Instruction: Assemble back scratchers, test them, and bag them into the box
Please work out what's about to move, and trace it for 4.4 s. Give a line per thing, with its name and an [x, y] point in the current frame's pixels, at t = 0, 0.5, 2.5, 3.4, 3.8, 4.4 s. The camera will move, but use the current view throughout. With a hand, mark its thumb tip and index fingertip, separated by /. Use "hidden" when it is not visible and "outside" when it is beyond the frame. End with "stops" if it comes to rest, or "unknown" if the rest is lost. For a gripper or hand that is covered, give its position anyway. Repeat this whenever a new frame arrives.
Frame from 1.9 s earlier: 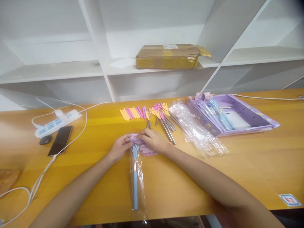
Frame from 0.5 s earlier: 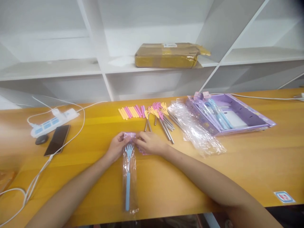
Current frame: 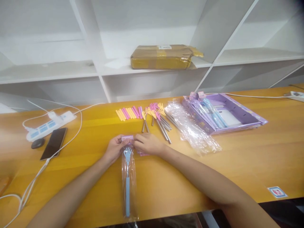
blue back scratcher in clear bag with pink label: [128, 177] [132, 175] [207, 109] hidden hidden hidden
left hand: [130, 140]/[129, 139] [129, 139]/[130, 137] [123, 137]/[128, 133] [118, 134]/[120, 133] [119, 116]/[115, 108] [121, 121]/[114, 108]
right hand: [136, 143]/[136, 145] [135, 142]/[138, 144] [215, 116]/[213, 112] [150, 136]/[148, 132] [149, 137]/[150, 138] [151, 139]/[152, 140]

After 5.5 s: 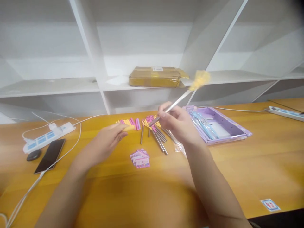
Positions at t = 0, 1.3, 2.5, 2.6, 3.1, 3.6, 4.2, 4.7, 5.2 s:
telescopic metal back scratcher with yellow claw: [180, 101] [183, 136] [153, 121] [152, 121] [142, 117] [144, 117] [143, 118] [143, 121] [146, 124]
yellow handle sleeve: [127, 128] [133, 146] hidden hidden [104, 124] [110, 123] [110, 124] [115, 126] [121, 129]
left hand: [126, 135]/[123, 139] [127, 149]/[149, 142] [105, 133]/[118, 125] [104, 133]/[118, 125] [102, 128]/[106, 121] [106, 126]/[110, 123] [104, 128]/[108, 125] [108, 129]/[114, 126] [113, 131]/[120, 128]
right hand: [159, 113]/[160, 117] [166, 131]/[166, 141] [190, 100]/[174, 112] [187, 102]/[174, 112] [167, 115]/[169, 110] [170, 112]/[169, 112] [167, 114]/[169, 115] [165, 118]/[166, 117] [165, 119]/[164, 121]

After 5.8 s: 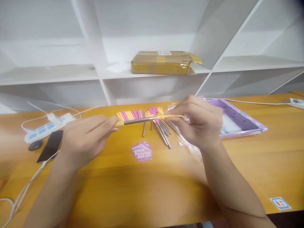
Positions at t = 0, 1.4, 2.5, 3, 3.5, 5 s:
telescopic metal back scratcher with yellow claw: [147, 119] [145, 124] [137, 126] [134, 101] [154, 92] [154, 93]
yellow handle sleeve: [119, 124] [124, 126] hidden hidden [61, 102] [59, 101]
left hand: [112, 125]/[118, 123] [120, 132]/[124, 123] [118, 129]/[121, 126] [89, 107]/[89, 105] [70, 100]/[67, 99] [68, 100]/[69, 99]
right hand: [167, 115]/[166, 118] [163, 124]/[162, 122] [156, 124]/[154, 128] [180, 97]/[182, 100] [228, 83]/[236, 86] [231, 85]/[231, 83]

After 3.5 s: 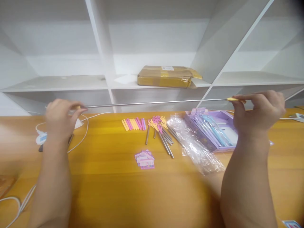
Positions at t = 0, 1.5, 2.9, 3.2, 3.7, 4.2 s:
telescopic metal back scratcher with yellow claw: [159, 103] [158, 103] [146, 118] [147, 120] [146, 129] [144, 130]
left hand: [85, 106]/[82, 106] [84, 106]/[84, 106] [118, 122]/[121, 119] [122, 125]/[127, 124] [128, 131]/[133, 131] [131, 131]/[133, 130]
right hand: [228, 97]/[236, 100] [230, 99]/[231, 98] [173, 113]/[165, 115] [171, 117]/[162, 117] [159, 125]/[155, 129] [156, 127]/[153, 130]

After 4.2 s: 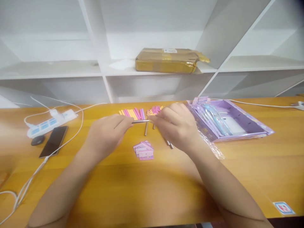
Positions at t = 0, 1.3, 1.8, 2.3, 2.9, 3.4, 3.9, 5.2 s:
telescopic metal back scratcher with yellow claw: [144, 121] [162, 87] [165, 90] [182, 96] [169, 94] [157, 99] [159, 101] [148, 123]
right hand: [158, 117]/[154, 120] [270, 78]/[280, 71] [255, 82]/[259, 80] [276, 88]/[287, 79] [261, 82]/[269, 77] [216, 88]/[215, 91] [208, 91]/[203, 94] [154, 125]/[153, 125]

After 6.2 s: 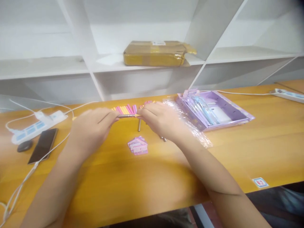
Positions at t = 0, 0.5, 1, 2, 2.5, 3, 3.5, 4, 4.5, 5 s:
telescopic metal back scratcher with yellow claw: [131, 116] [132, 111] [137, 88] [158, 79] [165, 79] [160, 90] [152, 88] [148, 94] [131, 117] [137, 120]
yellow handle sleeve: hidden hidden hidden [32, 96] [45, 97] [65, 103] [57, 103] [94, 109] [93, 118] [93, 127]
left hand: [115, 119]/[117, 118] [108, 116]/[113, 113] [66, 99]/[68, 97] [47, 94]/[37, 101] [55, 96]/[47, 105] [69, 100]/[60, 112] [64, 104]/[54, 113] [101, 109]/[89, 118] [124, 121]/[114, 126] [123, 123]/[131, 121]
right hand: [143, 114]/[140, 117] [150, 108]/[146, 112] [203, 77]/[195, 80] unknown

